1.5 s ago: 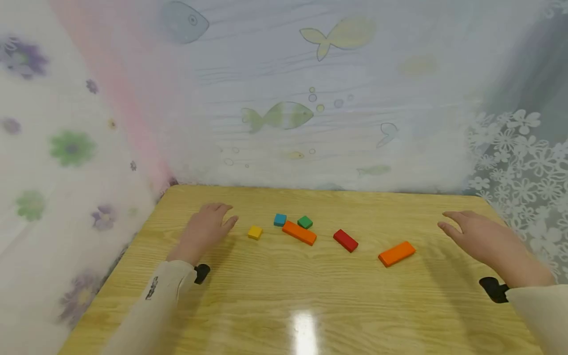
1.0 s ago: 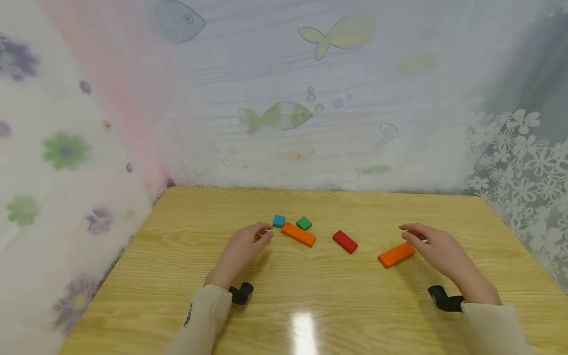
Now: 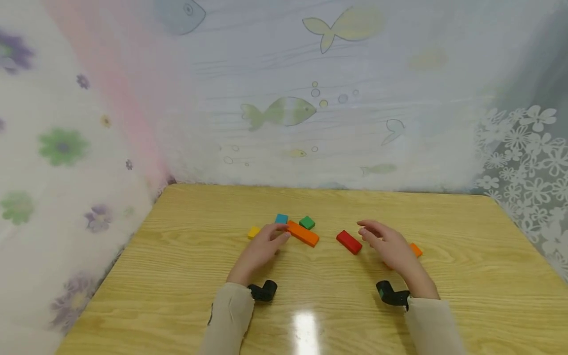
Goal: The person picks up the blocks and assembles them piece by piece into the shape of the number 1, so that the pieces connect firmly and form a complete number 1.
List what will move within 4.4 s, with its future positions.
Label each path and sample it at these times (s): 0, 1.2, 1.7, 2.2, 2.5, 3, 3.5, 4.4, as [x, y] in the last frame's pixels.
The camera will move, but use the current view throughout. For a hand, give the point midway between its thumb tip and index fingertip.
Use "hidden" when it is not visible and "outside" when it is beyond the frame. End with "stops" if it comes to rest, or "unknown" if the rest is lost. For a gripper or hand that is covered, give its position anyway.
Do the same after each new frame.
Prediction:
long orange block: [303, 233] [301, 236] [305, 242] [307, 244] [307, 248] [308, 254] [309, 264] [308, 282]
left hand: [287, 230] [293, 237] [294, 242] [294, 245] [294, 247] [295, 254] [295, 263] [294, 281]
right hand: [355, 226] [338, 243] [338, 242] [336, 245] [336, 246] [336, 248] [339, 247] [339, 244]

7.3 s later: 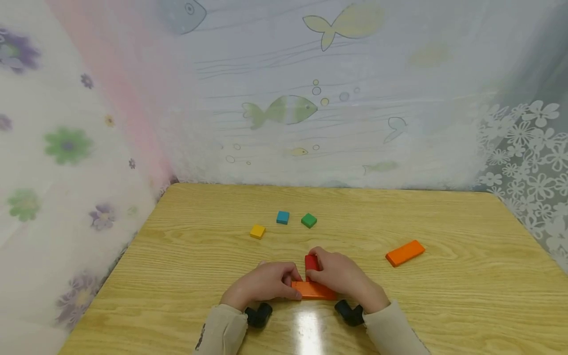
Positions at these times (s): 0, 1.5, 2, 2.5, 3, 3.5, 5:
right hand: [305, 264] [308, 268] [308, 269] [309, 270] [309, 270] [310, 264] [377, 230]

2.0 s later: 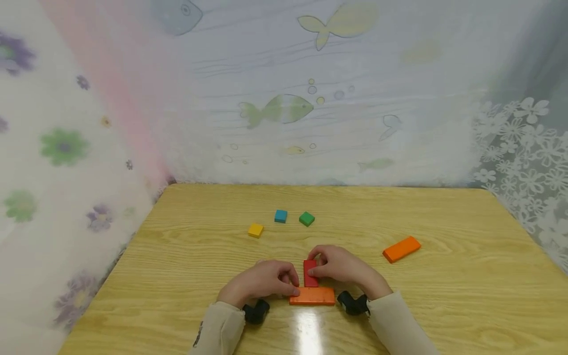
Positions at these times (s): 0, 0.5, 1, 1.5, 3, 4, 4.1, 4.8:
right hand: [306, 266] [307, 267] [307, 267] [308, 262] [374, 227] [396, 238] stops

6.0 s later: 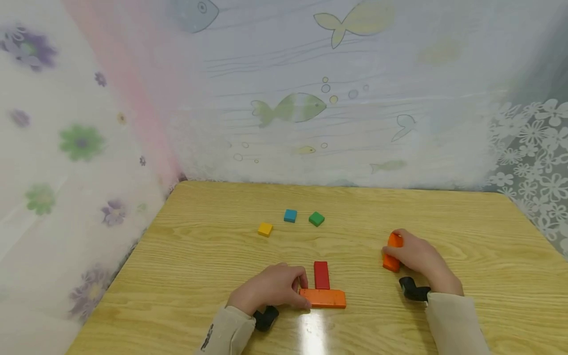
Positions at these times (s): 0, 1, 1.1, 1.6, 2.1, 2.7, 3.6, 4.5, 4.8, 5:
long orange block: [393, 251] [377, 248] [376, 249] [369, 245] [367, 243] [354, 237] [346, 233] [326, 238] stops
right hand: [386, 240] [370, 235] [370, 235] [365, 232] [362, 230] [351, 224] [342, 221] [322, 227] stops

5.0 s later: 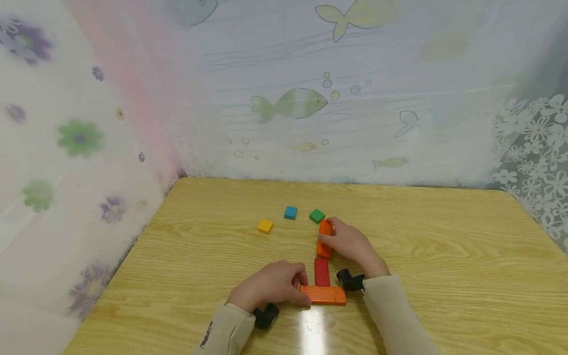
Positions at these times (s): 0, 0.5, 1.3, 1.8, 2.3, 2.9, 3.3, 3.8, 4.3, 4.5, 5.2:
right hand: [320, 227] [317, 230] [315, 232] [315, 232] [314, 232] [314, 232] [314, 232] [314, 232] [325, 222] [329, 221] [324, 213]

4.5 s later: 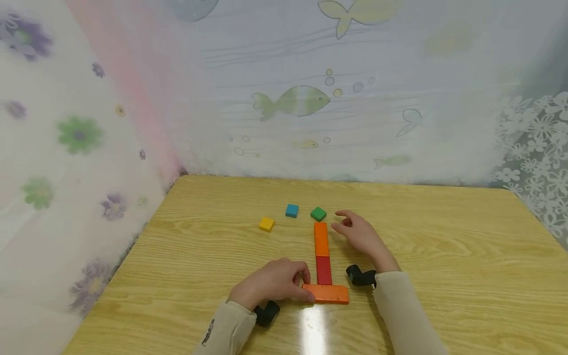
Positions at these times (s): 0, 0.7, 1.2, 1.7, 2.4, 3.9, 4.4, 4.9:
left hand: [309, 291] [308, 291] [308, 291] [309, 292] [309, 292] [309, 291] [309, 288] [303, 270]
right hand: [331, 219] [325, 211] [320, 208] [316, 210] [317, 212] stops

